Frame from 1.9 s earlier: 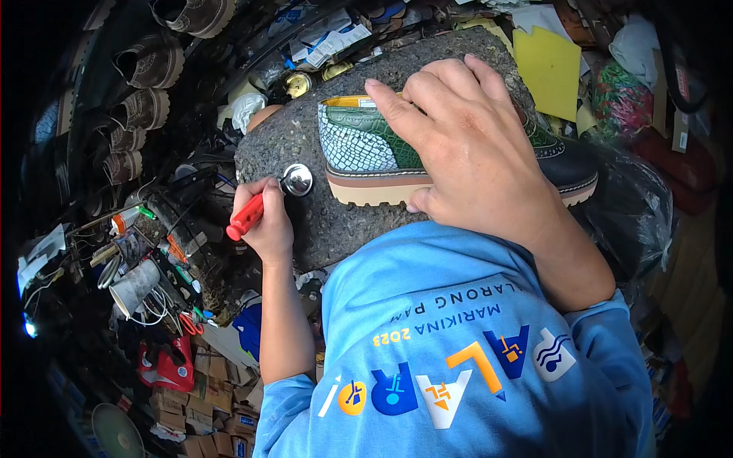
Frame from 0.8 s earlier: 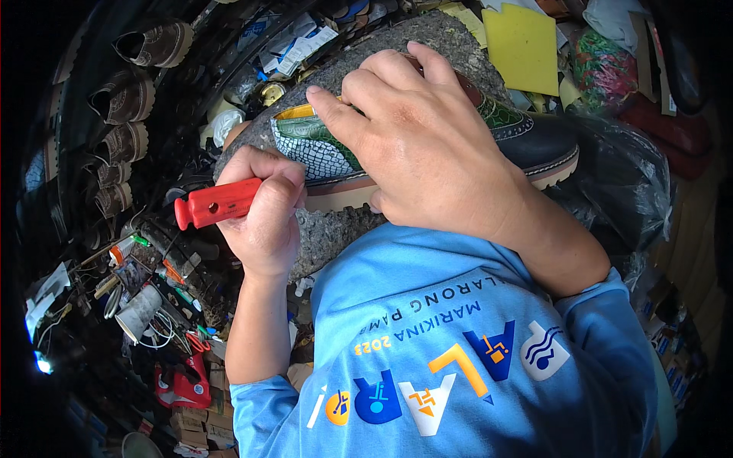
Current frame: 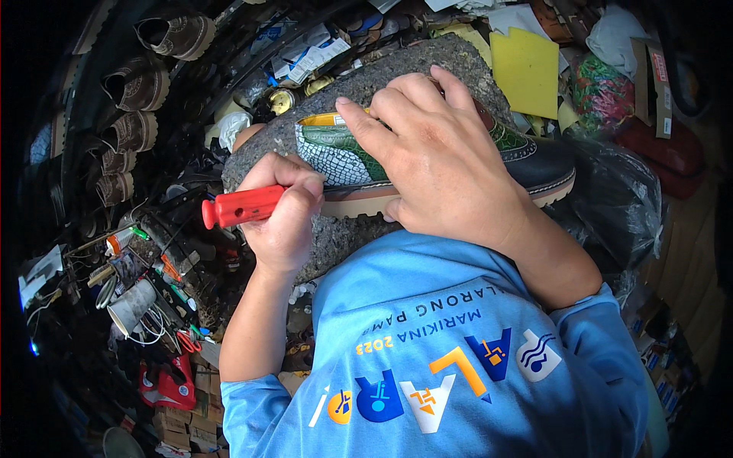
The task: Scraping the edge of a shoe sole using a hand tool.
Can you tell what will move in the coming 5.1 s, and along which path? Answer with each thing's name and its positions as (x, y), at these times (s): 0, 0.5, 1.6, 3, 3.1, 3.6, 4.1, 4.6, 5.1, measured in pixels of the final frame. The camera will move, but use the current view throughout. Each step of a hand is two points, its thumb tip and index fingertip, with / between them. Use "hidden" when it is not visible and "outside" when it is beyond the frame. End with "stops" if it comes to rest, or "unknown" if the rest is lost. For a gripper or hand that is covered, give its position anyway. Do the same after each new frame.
red-handled screwdriver: (268, 202) (271, 203) (271, 214) (238, 240) (246, 237) (225, 250) (269, 233) stops
left hand: (310, 186)/(302, 192) (305, 190)/(306, 191) (306, 200)/(305, 197) (253, 211)/(253, 214) (260, 208)/(262, 210) (240, 222)/(246, 226) (301, 208)/(303, 211) stops
right hand: (390, 160)/(358, 110) (391, 160)/(359, 104) (391, 164)/(358, 112) (400, 203)/(353, 124) (402, 201)/(356, 119) (398, 202)/(354, 121) (390, 172)/(361, 125) stops

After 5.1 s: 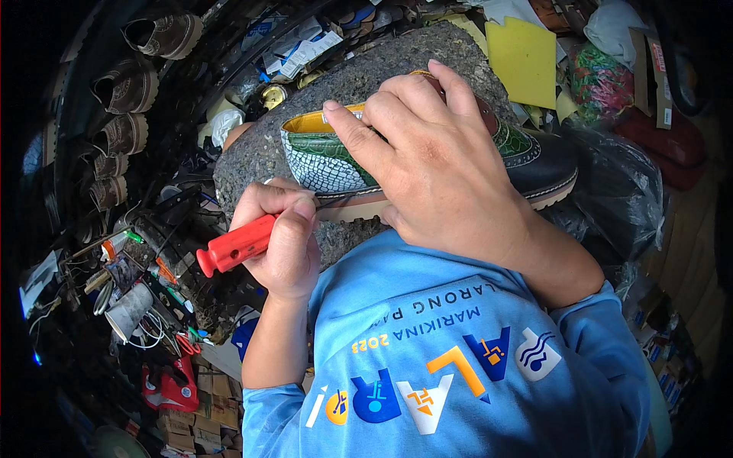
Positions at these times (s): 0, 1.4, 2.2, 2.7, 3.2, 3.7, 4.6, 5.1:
red-handled screwdriver: (261, 234) (264, 231) (227, 227) (231, 233) (254, 218) (253, 221) (264, 229) (265, 223)
green, blue and black leather shoe: (412, 158) (414, 154) (407, 152) (412, 149) (415, 151) (417, 153) (406, 148) (406, 142)
left hand: (294, 207)/(295, 209) (296, 202)/(296, 201) (240, 201)/(244, 202) (265, 202)/(268, 207) (291, 187)/(290, 194) (290, 190)/(290, 196) (299, 198)/(298, 199) (303, 184)/(299, 192)
right hand: (379, 165)/(349, 116) (379, 166)/(343, 99) (381, 173)/(342, 91) (381, 170)/(343, 90) (357, 178)/(344, 98) (350, 186)/(345, 100) (370, 152)/(348, 97) (368, 146)/(351, 93)

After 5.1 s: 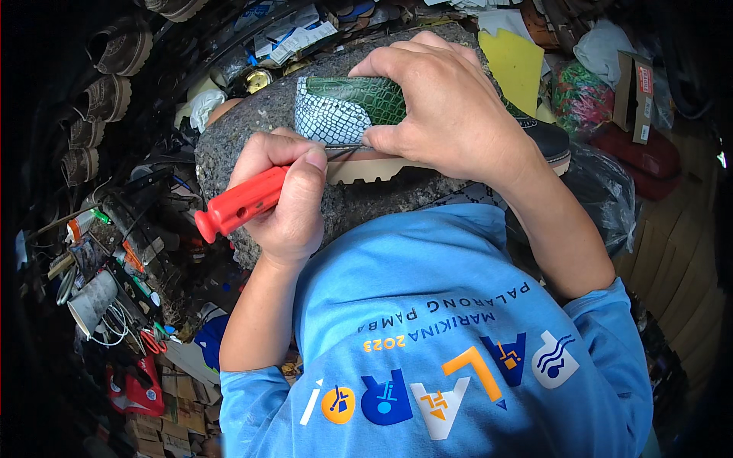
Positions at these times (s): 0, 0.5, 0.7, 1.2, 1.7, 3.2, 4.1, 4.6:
red-handled screwdriver: (266, 192) (266, 193) (269, 196) (261, 189) (259, 185) (257, 179) stops
left hand: (315, 153)/(309, 161) (310, 159)/(308, 159) (311, 159)/(309, 159) (309, 154)/(307, 157) (306, 154)/(303, 159) (305, 154)/(304, 153) (297, 156)/(297, 159) (289, 158)/(294, 162)
right hand: (378, 126)/(370, 71) (378, 123)/(368, 70) (377, 124)/(368, 70) (379, 121)/(368, 71) (380, 126)/(367, 77) (382, 130)/(364, 78) (387, 140)/(366, 89) (375, 148)/(378, 108)

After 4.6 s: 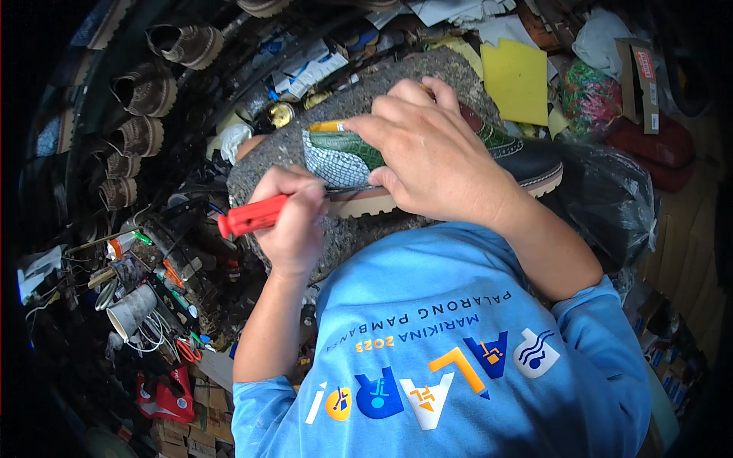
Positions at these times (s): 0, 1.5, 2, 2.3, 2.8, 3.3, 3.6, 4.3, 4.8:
red-handled screwdriver: (274, 211) hidden hidden hidden outside (181, 264) (234, 255) (248, 236) (309, 222)
green, blue and black leather shoe: hidden hidden hidden hidden hidden (444, 114) (450, 113) (424, 108) (429, 112)
right hand: (373, 178)/(371, 143) (345, 398)/outside (631, 257)/(640, 230) (597, 174)/(640, 136) unknown

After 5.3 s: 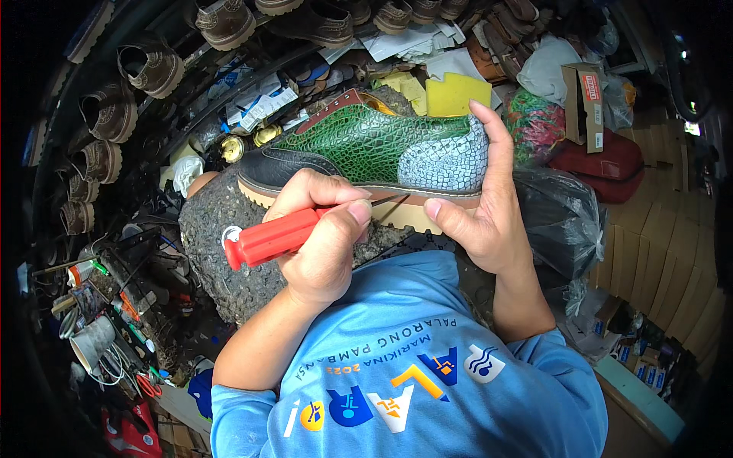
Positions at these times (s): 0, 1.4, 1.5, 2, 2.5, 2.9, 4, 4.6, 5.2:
red-handled screwdriver: (295, 231) (375, 155) (384, 146) (393, 153) (392, 151) (388, 151) (180, 288) (198, 275) (251, 247)
left hand: (354, 210)/(350, 203) (415, 180)/(400, 180) (420, 177)/(401, 178) (424, 179)/(404, 180) (425, 181)/(404, 180) (431, 176)/(411, 178) (190, 260)/(193, 252) (211, 245)/(215, 245) (293, 220)/(303, 207)
right hand: (434, 202)/(475, 107) (442, 166)/(471, 97) (443, 164)/(471, 100) (442, 176)/(467, 102) (440, 177)/(466, 104) (439, 179)/(465, 106) (448, 178)/(466, 88) (450, 168)/(472, 89) (436, 189)/(470, 96)

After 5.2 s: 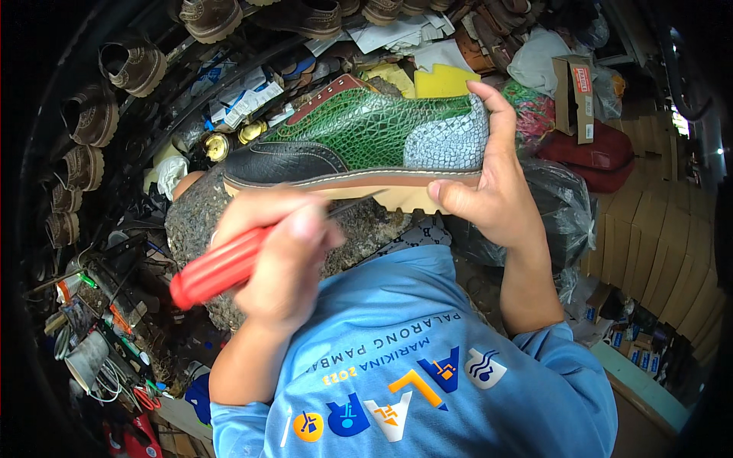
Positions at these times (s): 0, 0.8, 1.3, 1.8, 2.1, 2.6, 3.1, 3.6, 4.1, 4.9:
red-handled screwdriver: (249, 254) (304, 215) (302, 213) (306, 214) (275, 220) (170, 293) (192, 277) (279, 235) (295, 239) (229, 267)
green, blue and black leather shoe: (360, 140) (366, 143) (366, 142) (368, 143) (367, 144) (358, 148) (352, 151) (354, 157) (359, 158) (358, 165)
left hand: (294, 222)/(303, 207) (359, 182)/(359, 185) (353, 180)/(354, 180) (362, 183)/(363, 186) (328, 189)/(322, 184) (177, 265)/(178, 258) (204, 251)/(204, 252) (322, 215)/(330, 197) (339, 212)/(342, 204) (241, 250)/(254, 229)
right hand: (440, 183)/(472, 86) (434, 189)/(470, 93) (436, 190)/(472, 93) (436, 192)/(471, 95) (435, 192)/(469, 95) (427, 196)/(475, 85) (423, 198)/(473, 82) (413, 214)/(467, 98) (411, 216)/(471, 98) (414, 219)/(470, 104)

